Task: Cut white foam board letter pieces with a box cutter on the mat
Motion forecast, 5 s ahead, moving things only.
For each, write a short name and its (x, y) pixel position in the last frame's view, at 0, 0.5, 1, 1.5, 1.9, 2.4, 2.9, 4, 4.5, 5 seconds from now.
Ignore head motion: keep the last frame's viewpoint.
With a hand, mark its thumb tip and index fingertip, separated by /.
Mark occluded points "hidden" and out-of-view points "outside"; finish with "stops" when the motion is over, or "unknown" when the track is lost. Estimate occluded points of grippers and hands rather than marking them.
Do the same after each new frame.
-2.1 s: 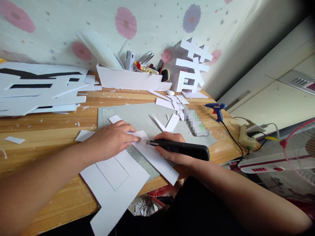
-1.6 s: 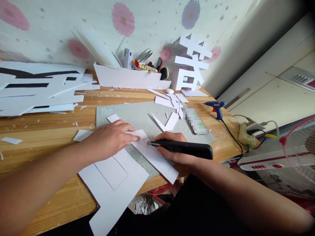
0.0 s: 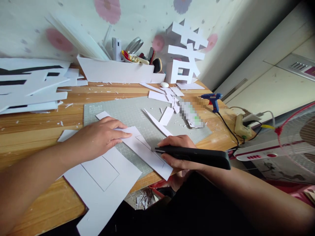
white foam board letter cutout: (107, 159) (107, 159) (107, 159) (98, 140) (94, 145) stops
black box cutter: (193, 155) (203, 160) (210, 160) (191, 146) (193, 139) (179, 140) stops
left hand: (121, 136)/(130, 138) (121, 135)/(131, 138) (120, 135)/(129, 138) (109, 123)/(121, 123) (132, 153)/(137, 142) (131, 153)/(138, 142) (131, 153)/(138, 142) (130, 153)/(138, 142) stops
right hand: (162, 157)/(158, 151) (169, 161)/(165, 158) (175, 165)/(171, 162) (161, 147)/(157, 141) (158, 141)/(156, 136) (151, 142)/(150, 136) (150, 143)/(149, 136) (149, 143)/(149, 137) (150, 145)/(149, 139) (153, 144)/(151, 139)

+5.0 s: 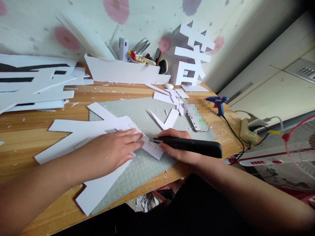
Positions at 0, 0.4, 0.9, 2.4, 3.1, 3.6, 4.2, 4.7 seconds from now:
black box cutter: (188, 145) (187, 143) (187, 143) (188, 144) (189, 145) (189, 146) (197, 149) (206, 153)
right hand: (159, 147)/(157, 141) (159, 145)/(156, 138) (159, 144)/(157, 139) (159, 145)/(157, 139) (159, 145)/(157, 141) (161, 147)/(158, 143) (166, 151)/(163, 146) (177, 156)/(170, 152)

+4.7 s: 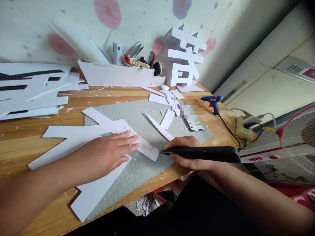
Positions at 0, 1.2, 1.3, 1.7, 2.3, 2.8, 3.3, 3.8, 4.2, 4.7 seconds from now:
white foam board letter cutout: (94, 151) (95, 151) (95, 151) (95, 151) (96, 150) (96, 149) (96, 150) (97, 149) (96, 148) (101, 147)
black box cutter: (200, 153) (178, 144) (178, 144) (178, 146) (185, 147) (193, 148) (193, 145) (190, 144) (167, 140) (170, 136)
left hand: (128, 155)/(139, 147) (133, 162)/(145, 153) (132, 162)/(145, 153) (131, 162)/(144, 154) (132, 162)/(144, 155) (130, 163)/(144, 154) (130, 164)/(144, 156) (127, 164)/(144, 156) (123, 144)/(128, 133) (122, 136)/(121, 123)
right hand: (172, 156)/(165, 153) (152, 146)/(151, 139) (152, 146)/(151, 140) (152, 147)/(150, 143) (159, 150)/(156, 146) (165, 151)/(161, 147) (166, 146)/(162, 143) (162, 137)/(159, 132) (162, 127)/(151, 123) (140, 146)/(140, 140)

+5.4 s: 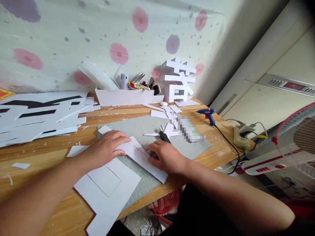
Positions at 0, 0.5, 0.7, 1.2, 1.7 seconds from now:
small tapered white foam offcut: (143, 151) (143, 148) (154, 137) (150, 136) (150, 136)
left hand: (126, 148)/(131, 142) (121, 149)/(131, 138) (118, 148)/(129, 138) (120, 149)/(128, 139) (121, 148)/(127, 138)
right hand: (149, 158)/(145, 153) (150, 154)/(147, 149) (158, 144)/(156, 141) (201, 132)/(200, 133) (200, 134)/(198, 135)

